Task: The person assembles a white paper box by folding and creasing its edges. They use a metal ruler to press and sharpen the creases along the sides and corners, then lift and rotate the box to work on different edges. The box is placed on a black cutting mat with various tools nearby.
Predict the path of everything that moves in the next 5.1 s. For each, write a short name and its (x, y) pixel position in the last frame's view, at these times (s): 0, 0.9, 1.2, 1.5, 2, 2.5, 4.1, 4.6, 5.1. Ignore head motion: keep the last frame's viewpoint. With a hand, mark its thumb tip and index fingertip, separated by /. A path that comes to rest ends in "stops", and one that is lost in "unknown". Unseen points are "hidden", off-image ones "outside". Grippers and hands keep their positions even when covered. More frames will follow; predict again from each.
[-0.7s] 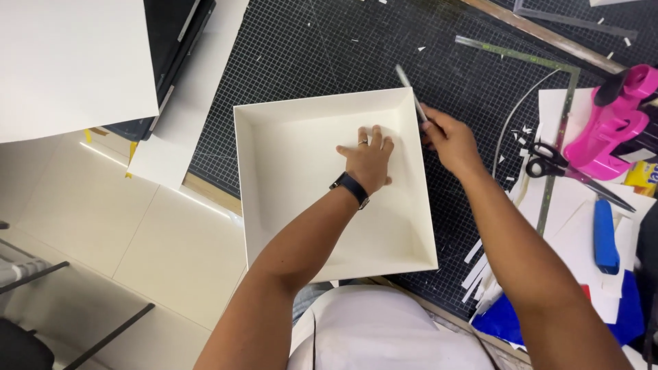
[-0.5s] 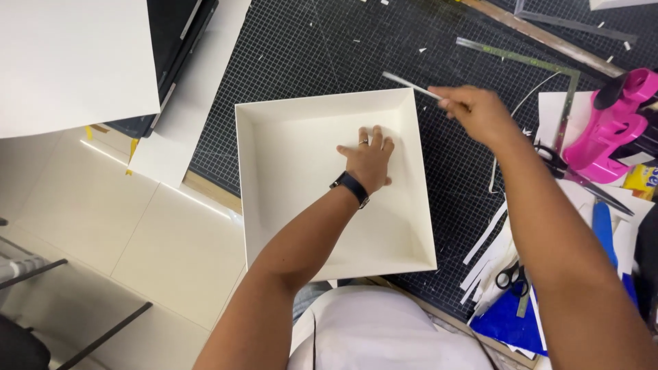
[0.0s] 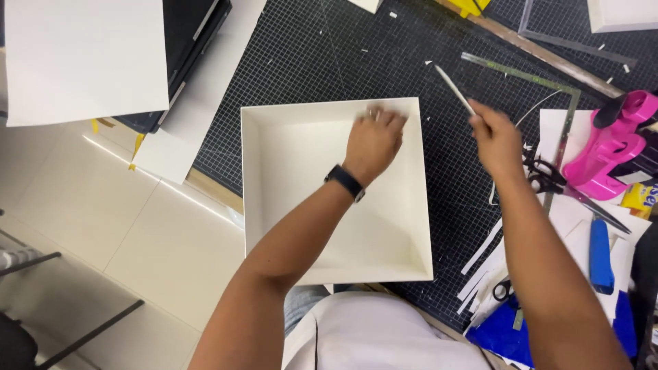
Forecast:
white paper box: (336, 191) (341, 193) (342, 194) (346, 168) outside outside (276, 14) stops
white paper box with unfolded edge flaps: hidden hidden hidden hidden outside outside hidden hidden (386, 166)
thin white creasing stick: (456, 92) hidden hidden hidden hidden hidden hidden hidden outside
left hand: (396, 129)/(403, 119) (390, 102)/(411, 78) (336, 118)/(340, 99) (329, 69)/(329, 71) outside outside unknown
right hand: (476, 118)/(470, 102) (525, 240)/(546, 223) (443, 246)/(434, 223) (434, 232)/(431, 207) (441, 22)/(457, 11) outside unknown

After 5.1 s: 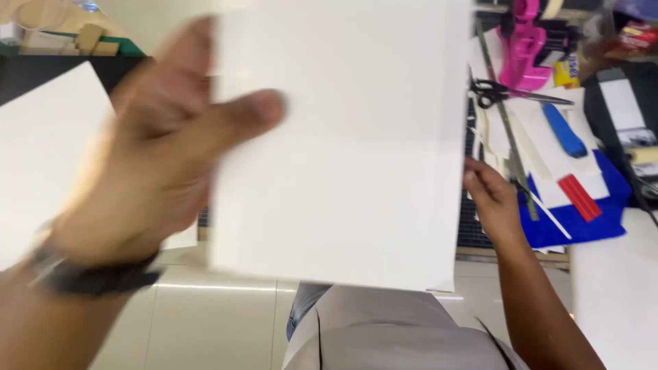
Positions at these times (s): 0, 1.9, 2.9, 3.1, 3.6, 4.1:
white paper box with unfolded edge flaps: (339, 144) (414, 228) (400, 237) (396, 255) (396, 259) (442, 206)
right hand: (468, 172)/(462, 157) (558, 149)/(524, 161) (536, 161)/(471, 163) (471, 229)/(428, 205) (499, 235)/(459, 182) (552, 100)/(490, 104)

